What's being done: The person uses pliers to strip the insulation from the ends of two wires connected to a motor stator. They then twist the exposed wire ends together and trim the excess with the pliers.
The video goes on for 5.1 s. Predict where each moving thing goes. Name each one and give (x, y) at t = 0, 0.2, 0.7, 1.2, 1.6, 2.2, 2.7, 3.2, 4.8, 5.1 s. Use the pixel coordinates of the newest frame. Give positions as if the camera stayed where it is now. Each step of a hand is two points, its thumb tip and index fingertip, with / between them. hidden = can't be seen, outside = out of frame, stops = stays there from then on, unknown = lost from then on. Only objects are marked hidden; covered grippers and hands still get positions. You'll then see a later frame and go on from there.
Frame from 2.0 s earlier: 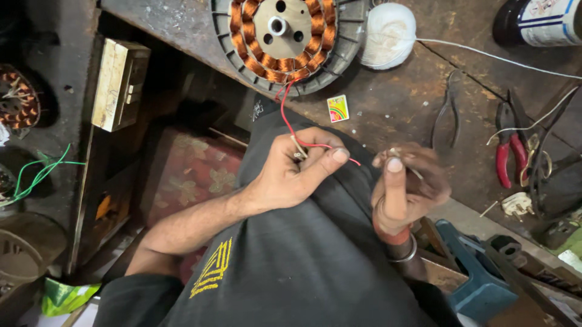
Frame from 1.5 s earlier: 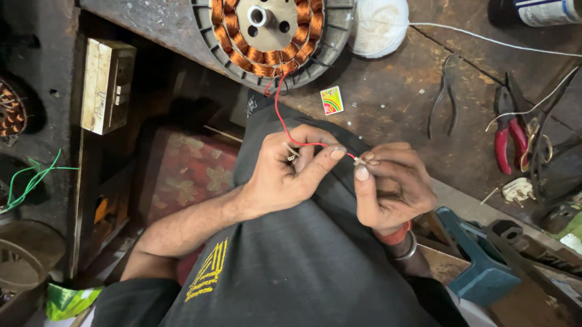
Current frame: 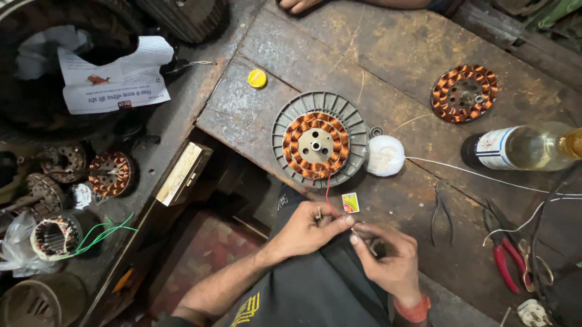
red lead wire: (327, 198) (326, 196) (325, 193) (328, 188) (330, 191) (329, 185) (330, 189) (331, 187) (387, 227) hidden
thin white insulating sleeve: (366, 240) (370, 239) (360, 228) (367, 229) (361, 228) (361, 218) (361, 215) (361, 215) (340, 190) (342, 191)
thin white insulating sleeve: (318, 215) (317, 215) (311, 210) (315, 206) (318, 211) (309, 200) (309, 200) (313, 205) (322, 198) (326, 195)
left hand: (347, 222)/(349, 222) (348, 225)/(347, 226) (343, 217)/(343, 223) (344, 210)/(342, 216) (345, 213)/(346, 214) (338, 195)/(340, 207) (337, 200)/(340, 209) (342, 199)/(349, 203) (343, 190)/(352, 192) (346, 189)/(355, 192)
right hand: (357, 238)/(360, 226) (358, 233)/(360, 224) (363, 231)/(361, 218) (363, 221)/(363, 214) (356, 224)/(356, 218) (355, 215)/(357, 207) (353, 216)/(361, 209) (350, 211)/(356, 195) (426, 262)/(446, 259) unknown

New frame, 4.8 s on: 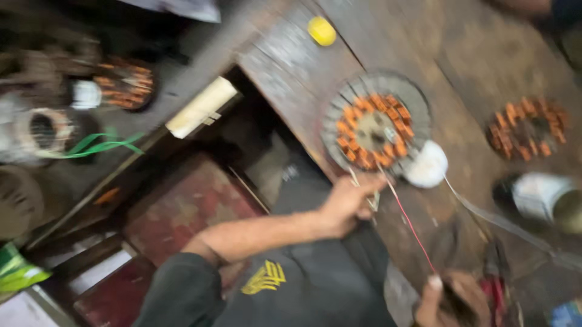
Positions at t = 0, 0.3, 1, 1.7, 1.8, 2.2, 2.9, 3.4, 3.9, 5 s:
red lead wire: hidden hidden hidden (354, 178) (354, 178) (354, 178) (366, 187) (403, 188) (400, 193) (408, 203)
thin white insulating sleeve: (388, 183) (390, 184) (403, 195) stops
thin white insulating sleeve: (355, 178) (359, 176) (347, 191) (323, 204) (325, 202) (325, 199) (323, 188) (326, 190) (329, 204) (334, 195)
left hand: (382, 178)/(389, 184) (385, 178)/(393, 185) (374, 193)/(380, 200) (330, 199)/(343, 194) (331, 197)/(343, 191) (320, 182)/(345, 192) (319, 184)/(336, 189) (338, 188)/(347, 187) (344, 210)/(349, 208) (349, 199)/(356, 193)

